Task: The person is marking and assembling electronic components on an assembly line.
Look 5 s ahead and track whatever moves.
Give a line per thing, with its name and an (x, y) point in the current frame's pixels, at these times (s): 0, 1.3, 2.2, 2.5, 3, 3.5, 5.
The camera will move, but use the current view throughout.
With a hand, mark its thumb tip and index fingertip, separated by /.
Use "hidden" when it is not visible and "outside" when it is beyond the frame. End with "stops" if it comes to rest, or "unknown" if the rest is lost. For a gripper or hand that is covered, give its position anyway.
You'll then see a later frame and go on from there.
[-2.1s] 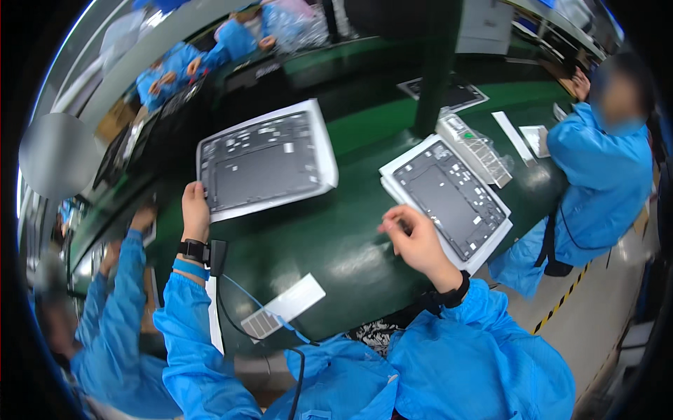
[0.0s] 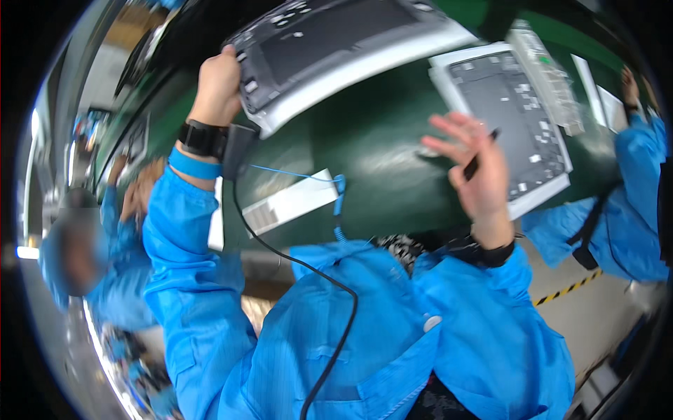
gray tablet housing on white liner: (334, 44) (349, 167) (343, 168) stops
black tweezers: (478, 157) (449, 154) (287, 190) (290, 188) (315, 171) (312, 166) (294, 192)
left hand: (230, 44)/(251, 53) (309, 225)/(291, 200) (279, 225)/(267, 207) (280, 225)/(269, 207) (278, 225)/(268, 210) (305, 214)/(294, 200) (302, 238)/(293, 220)
right hand: (482, 124)/(453, 115) (424, 157)/(446, 149) (273, 192)/(280, 194) (275, 190)/(281, 192) (302, 164)/(304, 162) (299, 164)/(302, 164) (287, 192)/(290, 195)

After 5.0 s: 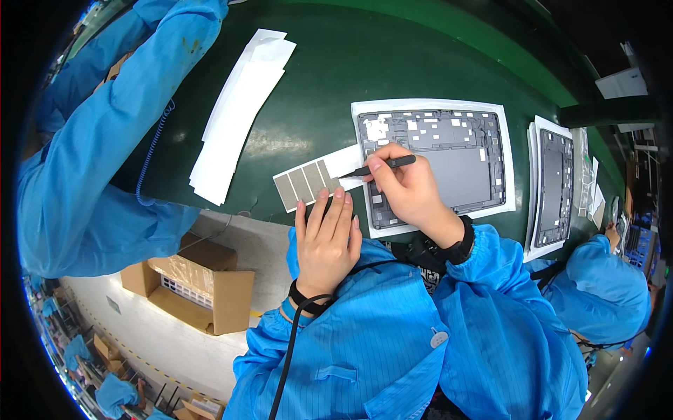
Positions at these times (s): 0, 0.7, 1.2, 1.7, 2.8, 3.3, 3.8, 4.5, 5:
black tweezers: (379, 166) (416, 195) (414, 199) (416, 195) (382, 170) (470, 160) (519, 182) (523, 181) (552, 187)
left hand: (349, 221)/(349, 196) (355, 226)/(354, 209) (360, 227)/(361, 214) (402, 234)/(385, 189) unknown
right hand: (371, 162)/(367, 166) (413, 188)/(403, 183) (409, 194)/(401, 192) (406, 193)/(401, 193) (375, 165)/(373, 167) (471, 156)/(466, 136) (520, 178)/(521, 174) (521, 180)/(523, 177) (560, 177)/(552, 174)

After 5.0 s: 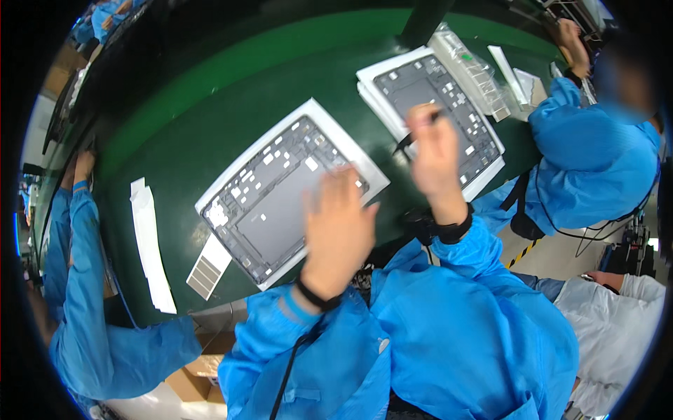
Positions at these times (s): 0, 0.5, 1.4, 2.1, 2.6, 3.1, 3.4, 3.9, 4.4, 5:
gray tablet housing on white liner: (284, 195) (286, 189) (219, 37) (206, 61) stops
gray tablet housing on white liner: (436, 115) (436, 115) (436, 115) (434, 120) (431, 123) (440, 125) (447, 110) (280, 187) (270, 189) (270, 189)
black tweezers: (416, 132) (350, 152) (421, 193) (483, 179) (479, 172) (482, 169) (510, 167) (364, 98) (338, 133) (221, 211)
left hand: (369, 205)/(349, 175) (230, 243)/(227, 250) (154, 68)/(156, 72) (380, 51)/(359, 56) (396, 64)/(383, 63) (398, 61)/(392, 58) (401, 33)/(388, 33) (204, 239)/(207, 242) (235, 256)/(221, 251) (261, 258)/(242, 234)
right hand: (415, 116)/(408, 119) (360, 157)/(365, 154) (405, 181)/(404, 178) (478, 171)/(476, 187) (475, 171)/(473, 181) (479, 173)/(479, 181) (502, 155)/(498, 165) (355, 110)/(349, 90) (314, 101)/(311, 113) (209, 215)/(217, 217)

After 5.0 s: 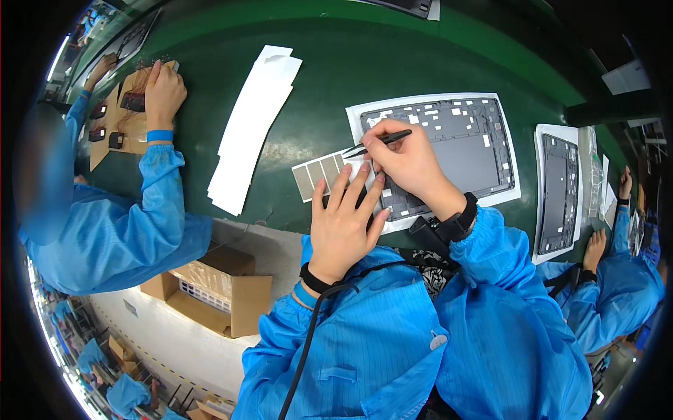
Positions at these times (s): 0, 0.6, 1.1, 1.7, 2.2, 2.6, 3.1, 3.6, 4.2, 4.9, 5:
black tweezers: (379, 142) (378, 139) (380, 142) (411, 127) (407, 128) (445, 116) (376, 146) (394, 142) (426, 183) (417, 162) (381, 153)
left hand: (383, 210)/(380, 177) (384, 211)/(381, 179) (385, 212)/(381, 180) (382, 205)/(380, 182) (395, 194)/(386, 163) (412, 195)/(385, 152) (387, 218)/(367, 182) (389, 219)/(369, 182) (380, 230)/(381, 211) (404, 228)/(386, 188) (383, 222)/(365, 185)
right hand: (365, 138)/(366, 144) (365, 133)/(365, 143) (366, 133)/(364, 135) (399, 117)/(399, 119) (397, 118)/(398, 124) (441, 100)/(431, 112) (369, 146)/(370, 148) (392, 136)/(384, 127) (420, 181)/(412, 174) (427, 152)/(419, 156) (378, 155)/(375, 156)

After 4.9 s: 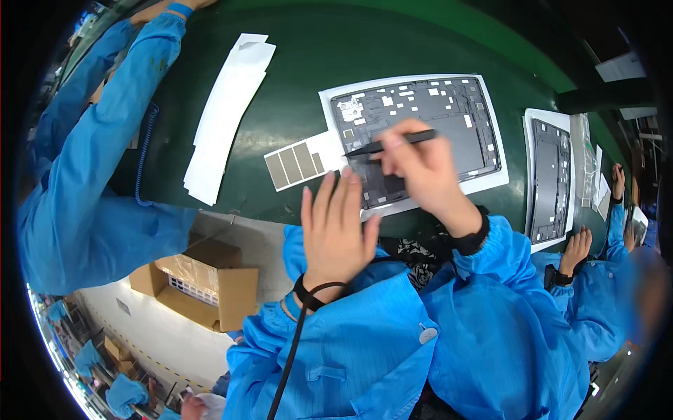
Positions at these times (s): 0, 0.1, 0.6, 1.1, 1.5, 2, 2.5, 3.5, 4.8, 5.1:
gray tablet housing on white liner: (416, 139) (416, 139) (416, 139) (416, 139) (416, 139) (416, 139) (416, 139) (414, 133) outside outside
black tweezers: (389, 144) (353, 137) (354, 137) (361, 139) (527, 142) (512, 139) (508, 136) (492, 133) (539, 233) (542, 243)
left hand: (380, 215)/(359, 174) (358, 210)/(337, 171) (359, 209)/(338, 171) (361, 209)/(340, 171) (414, 196)/(414, 172) (471, 199)/(482, 167) (482, 187)/(493, 149) (323, 137)/(300, 152) (522, 84)/(503, 74) (533, 117)/(526, 110)
right hand: (400, 133)/(392, 138) (348, 139)/(346, 140) (349, 135)/(347, 136) (355, 135)/(351, 126) (526, 136)/(530, 123) (511, 136)/(514, 127) (507, 137)/(509, 132) (488, 132)/(491, 136) (541, 230)/(535, 238) (542, 234)/(536, 242)

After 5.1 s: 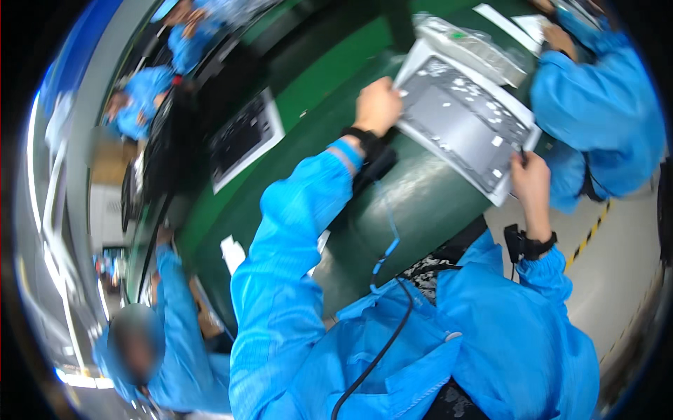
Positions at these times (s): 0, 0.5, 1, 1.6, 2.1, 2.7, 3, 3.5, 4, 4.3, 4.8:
gray tablet housing on white liner: (463, 121) (407, 126) (329, 220) stops
black tweezers: (523, 157) (530, 155) (404, 160) (404, 141) (309, 264) (312, 263) (304, 239) (305, 228) (305, 226) (301, 209) (317, 263)
left hand: (397, 93)/(390, 93) (306, 117)/(311, 116) (311, 274)/(313, 270) (321, 287)/(303, 279) (324, 295)/(305, 284) (325, 296)/(307, 285) (323, 296)/(306, 286) (315, 270)/(303, 267) (327, 255)/(294, 248) (328, 263)/(292, 257) (323, 301)/(308, 291)
right hand: (513, 153)/(519, 163) (508, 146)/(511, 160) (388, 176)/(391, 170) (384, 150)/(404, 147) (302, 268)/(305, 267) (304, 265)/(306, 264) (293, 238)/(291, 231) (297, 229)/(298, 226) (296, 228)/(303, 227) (290, 201)/(300, 209) (314, 267)/(316, 267)

